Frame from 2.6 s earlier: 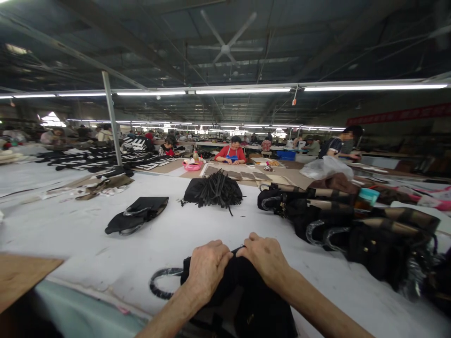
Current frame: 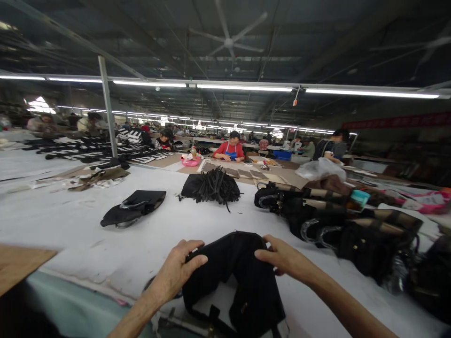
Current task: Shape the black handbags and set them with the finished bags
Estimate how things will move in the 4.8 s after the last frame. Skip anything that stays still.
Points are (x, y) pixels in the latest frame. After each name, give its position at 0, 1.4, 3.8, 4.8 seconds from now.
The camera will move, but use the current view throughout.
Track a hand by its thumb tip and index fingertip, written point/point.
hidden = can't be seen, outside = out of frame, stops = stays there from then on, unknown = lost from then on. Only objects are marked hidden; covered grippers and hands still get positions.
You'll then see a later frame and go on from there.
black handbag: (234, 284) (244, 278) (243, 299) (236, 268)
left hand: (205, 256)/(206, 253) (205, 282)/(209, 273) (219, 238)/(225, 237) (218, 313)/(222, 249)
right hand: (259, 253)/(260, 247) (276, 271)/(282, 288) unknown

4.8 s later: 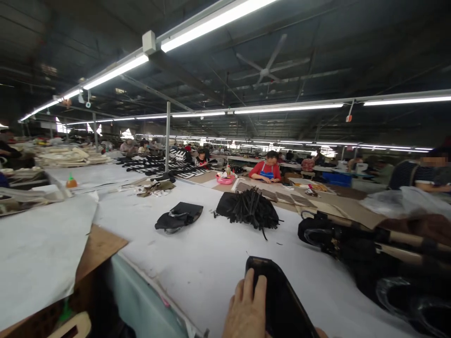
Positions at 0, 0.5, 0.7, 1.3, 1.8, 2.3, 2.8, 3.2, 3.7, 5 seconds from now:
black handbag: (278, 302) (275, 319) (267, 320) (263, 324) (270, 326) (269, 321) (269, 318) (273, 315) (273, 313) (275, 318)
left hand: outside/(261, 277) (255, 333)/(244, 262) (241, 317)/(235, 257) (218, 304)/(227, 263) (245, 278)/(259, 266) (245, 261)/(244, 265) (247, 265)/(263, 270) (248, 268)/(262, 271) (260, 266)/(262, 271) (273, 287)/(290, 301)

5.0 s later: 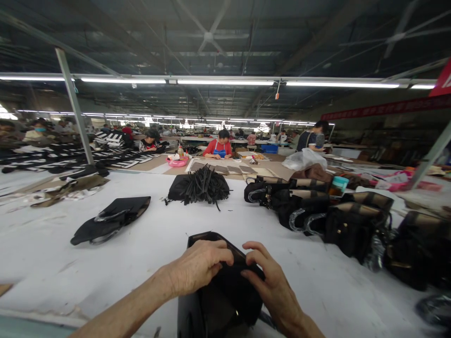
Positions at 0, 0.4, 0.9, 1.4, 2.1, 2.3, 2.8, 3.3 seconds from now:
black handbag: (218, 293) (218, 294) (215, 292) (218, 290) (219, 286) (217, 285) (214, 282) (218, 284)
left hand: (217, 263)/(232, 270) (215, 266)/(232, 272) (221, 257)/(220, 263) (216, 244)/(216, 247) (213, 241)/(214, 244) (214, 243)/(214, 245) (196, 259)/(200, 217) (192, 257)/(198, 254)
right hand: (250, 271)/(250, 270) (248, 271)/(240, 268) (247, 268)/(240, 273) (250, 259)/(246, 244) (248, 258)/(243, 247) (241, 251)/(235, 253) (228, 244)/(229, 249) (235, 245)/(239, 252)

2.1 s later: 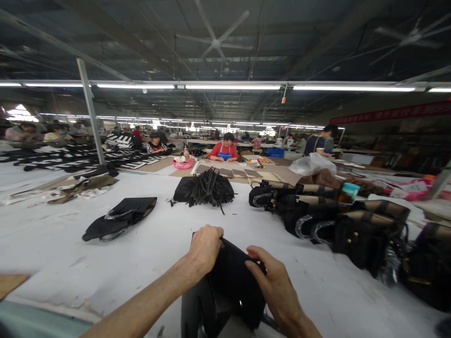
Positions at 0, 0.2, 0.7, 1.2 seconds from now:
left hand: (218, 244)/(218, 247) (218, 246)/(218, 248) (200, 260)/(205, 219) (197, 259)/(203, 256)
right hand: (252, 262)/(247, 251) (245, 255)/(239, 256) (232, 247)/(233, 253) (240, 249)/(243, 256)

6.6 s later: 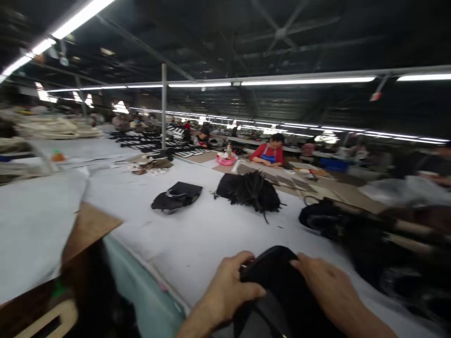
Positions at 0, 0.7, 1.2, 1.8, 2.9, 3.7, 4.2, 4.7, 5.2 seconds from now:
black handbag: (275, 296) (295, 319) (298, 319) (291, 310) (286, 304) (287, 305) (286, 314) (278, 310) (283, 323)
left hand: (270, 297)/(265, 265) (259, 294)/(266, 278) (260, 265)/(262, 271) (257, 263)/(257, 260) (266, 259)/(257, 270) (275, 255)/(268, 265) (271, 263)/(265, 275) stops
right hand: (280, 256)/(282, 259) (324, 281)/(329, 295) (321, 282)/(331, 298) (308, 274)/(301, 266) (277, 248)/(281, 262) (307, 276)/(297, 254) (312, 287)/(313, 286) (293, 262)/(295, 273) (279, 264)/(286, 276)

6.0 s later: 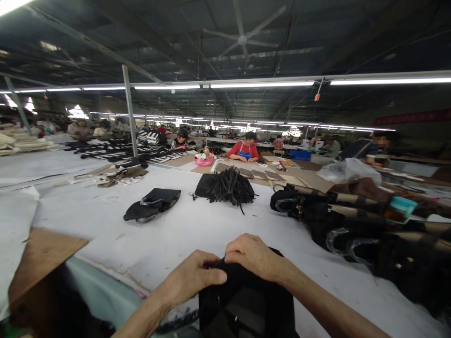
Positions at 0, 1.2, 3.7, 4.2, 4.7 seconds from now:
black handbag: (247, 299) (263, 306) hidden hidden hidden
black handbag: (153, 205) (153, 205) hidden hidden (296, 293)
right hand: (227, 259)/(231, 267) (285, 281)/(279, 258) unknown

